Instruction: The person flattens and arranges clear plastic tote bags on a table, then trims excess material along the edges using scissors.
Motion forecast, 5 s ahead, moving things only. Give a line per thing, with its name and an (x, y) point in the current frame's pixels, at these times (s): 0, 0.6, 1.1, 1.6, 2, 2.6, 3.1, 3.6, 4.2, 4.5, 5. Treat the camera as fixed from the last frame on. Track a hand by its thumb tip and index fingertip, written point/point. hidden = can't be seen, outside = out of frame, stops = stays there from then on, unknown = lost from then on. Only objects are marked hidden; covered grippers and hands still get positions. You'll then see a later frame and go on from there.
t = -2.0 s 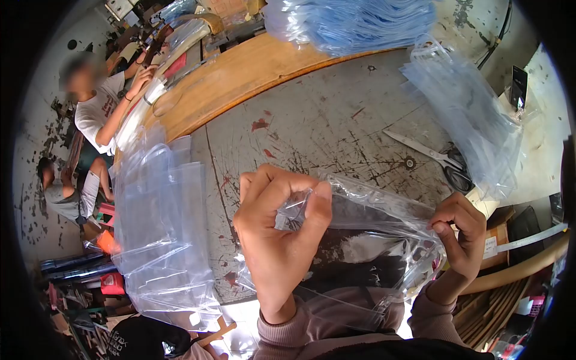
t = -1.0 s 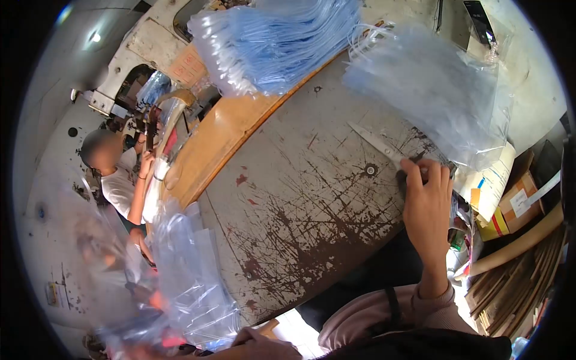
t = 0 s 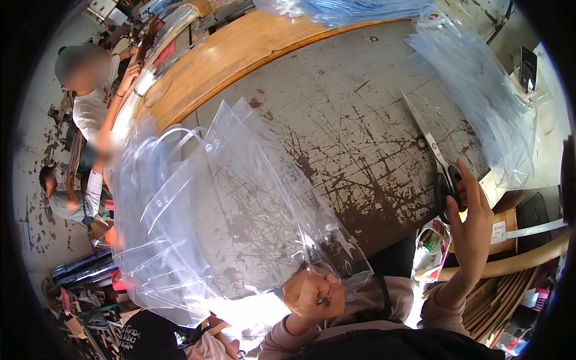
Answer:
black-handled scissors: (438, 157) (401, 278) (379, 283) (378, 278) (377, 273) (377, 270) (374, 264) (374, 262) (372, 259) (377, 265) (380, 272)
left hand: (331, 274)/(321, 292) (343, 284)/(340, 288) (346, 286)/(357, 272) (344, 275)/(360, 258) (345, 275)/(360, 258) (343, 278)/(358, 261) (340, 277)/(359, 257) (340, 277)/(358, 258) (338, 280)/(358, 257) (339, 280)/(358, 253) (339, 280)/(354, 248)
right hand: (454, 201)/(463, 161) (400, 333)/(385, 282) (372, 329)/(371, 285) (367, 325)/(369, 279) (369, 325)/(373, 285) (367, 320)/(375, 281) (370, 315)/(375, 280) (368, 315)/(376, 277) (368, 309)/(374, 269) (373, 302)/(368, 264) (372, 313)/(368, 274)

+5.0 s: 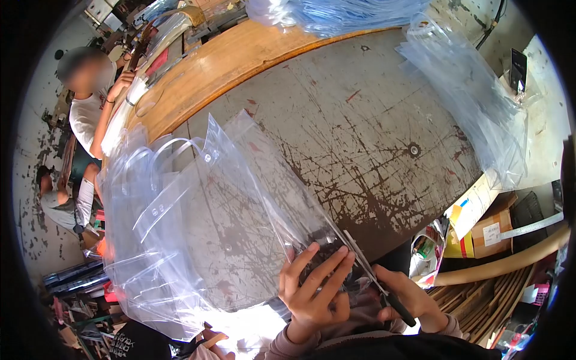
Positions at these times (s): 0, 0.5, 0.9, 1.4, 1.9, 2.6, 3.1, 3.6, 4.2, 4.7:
black-handled scissors: (376, 281) (369, 273) (368, 268) (367, 268) (370, 267) (407, 248) (415, 204) (402, 251) (412, 242) (398, 255)
left hand: (335, 290)/(349, 258) (334, 293)/(352, 262) (337, 291)/(353, 259) (339, 290)/(354, 259) (343, 297)/(362, 264) (342, 295)/(363, 266) (337, 292)/(354, 276) (336, 291)/(353, 274) (319, 318)/(323, 295) (354, 259)/(342, 247)
right hand: (370, 322)/(364, 283) (360, 318)/(362, 280) (364, 315)/(366, 281) (361, 314)/(362, 272) (366, 310)/(364, 269) (394, 294)/(398, 252) (414, 239)/(435, 203) (368, 280)/(390, 254) (365, 273)/(389, 253) (354, 286)/(375, 266)

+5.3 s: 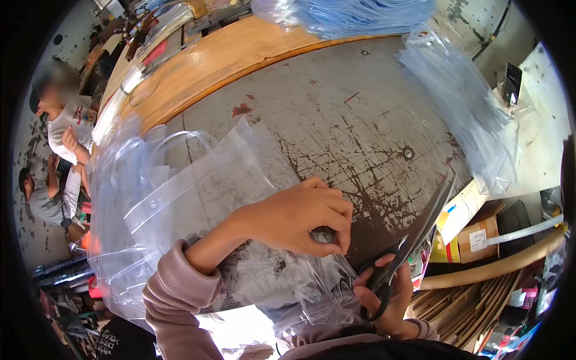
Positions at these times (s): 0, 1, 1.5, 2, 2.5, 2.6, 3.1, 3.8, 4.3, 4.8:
clear plastic tote bag: (243, 234) (240, 232) (237, 234) (237, 234) (234, 233) (233, 232) (238, 235) (234, 238) (229, 233) (234, 238)
black-handled scissors: (403, 254) (361, 279) (359, 275) (360, 277) (360, 278) (360, 278) (360, 275) (364, 280) (377, 294) (374, 288)
left hand: (333, 256)/(340, 253) (316, 225)/(310, 208) (317, 232)/(316, 208) (321, 233)/(317, 207) (328, 238)/(320, 205) (327, 238)/(321, 203) (327, 236)/(329, 186) (316, 227)/(308, 213) (332, 257)/(343, 248) (331, 255)/(344, 249)
right hand: (353, 291)/(377, 263) (360, 318)/(358, 291) (350, 312)/(354, 279) (349, 309)/(355, 279) (349, 308)/(352, 275) (349, 307)/(351, 275) (346, 309)/(354, 282) (366, 315)/(356, 294) (364, 327)/(372, 297) (365, 318)/(378, 292)

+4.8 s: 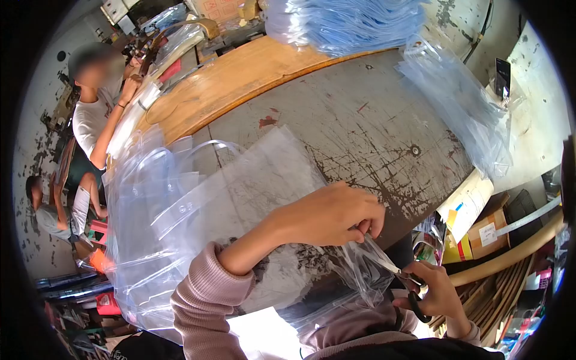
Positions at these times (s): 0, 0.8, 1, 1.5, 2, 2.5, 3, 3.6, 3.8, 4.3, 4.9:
clear plastic tote bag: (270, 234) (274, 234) (273, 230) (274, 223) (279, 216) stops
black-handled scissors: (399, 274) (396, 269) (394, 263) (387, 256) (389, 263) (384, 262) (385, 261) (382, 259) stops
left hand: (361, 241)/(372, 234) (348, 232)/(373, 202) (338, 222)/(345, 206) (341, 220)/(345, 214) (350, 236)/(354, 232) (357, 239)/(357, 235) (359, 238)/(358, 233) stops
right hand: (394, 303)/(403, 278) (392, 304)/(400, 274) (389, 298)/(401, 270) (396, 289)/(397, 258) (399, 295)/(401, 265) (394, 297)/(396, 264) (394, 295)/(398, 265) (391, 294)/(397, 257) stops

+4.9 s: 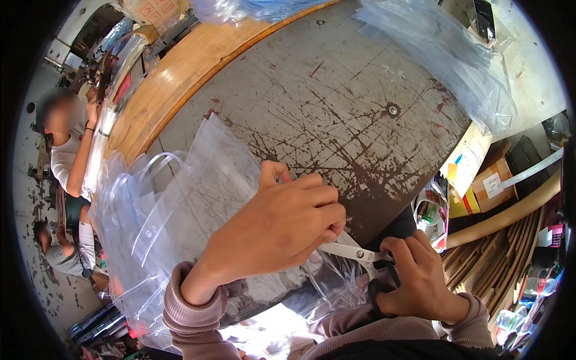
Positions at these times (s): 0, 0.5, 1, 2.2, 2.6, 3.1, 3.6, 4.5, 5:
black-handled scissors: (361, 255) (358, 251) (368, 246) (388, 146) stops
left hand: (332, 236)/(326, 234) (335, 236)/(328, 233) (308, 215)/(316, 205) (348, 286)/(344, 276) (346, 281)/(350, 265) (333, 276)/(343, 254) (336, 278)/(351, 254) (343, 280)/(330, 240) (349, 285)/(347, 243)
right hand: (381, 288)/(386, 247) (381, 281)/(384, 245) (380, 279)/(389, 239) (361, 246)/(348, 235) (362, 244)/(352, 235) (354, 233)/(344, 219) (341, 169)/(333, 151) (342, 217)/(334, 208) (292, 50)/(297, 43)

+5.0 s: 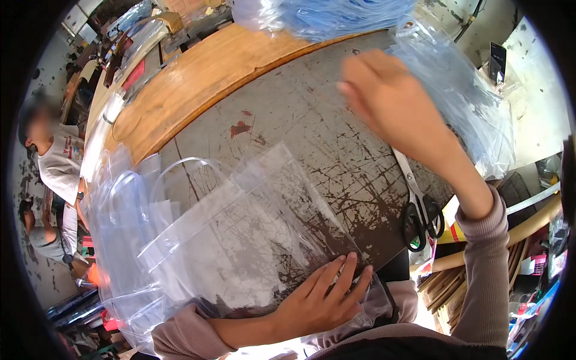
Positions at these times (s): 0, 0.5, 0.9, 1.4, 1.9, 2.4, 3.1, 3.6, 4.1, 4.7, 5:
clear plastic tote bag: (252, 247) (250, 256) (256, 261) (278, 291) (265, 282) (261, 278) (268, 283) stops
black-handled scissors: (412, 184) (414, 189) (417, 211) (390, 286) (377, 290) (374, 288) (382, 286) (379, 282) stops
left hand: (362, 303)/(364, 267) (329, 267)/(355, 228) (315, 230)/(320, 218) (344, 270)/(348, 268) (356, 257)/(358, 233) (360, 261)/(359, 206) (357, 249)/(324, 230) (355, 248)/(323, 227) (352, 250)/(322, 229) stops
right hand: (352, 88)/(357, 81) (416, 233)/(419, 200) (423, 247)/(436, 203) (389, 324)/(377, 291) (384, 326)/(366, 296) (373, 328)/(366, 291) (377, 323)/(372, 288) (377, 320)/(369, 292) (376, 320)/(367, 292) (377, 323)/(366, 288) (372, 324)/(370, 289)

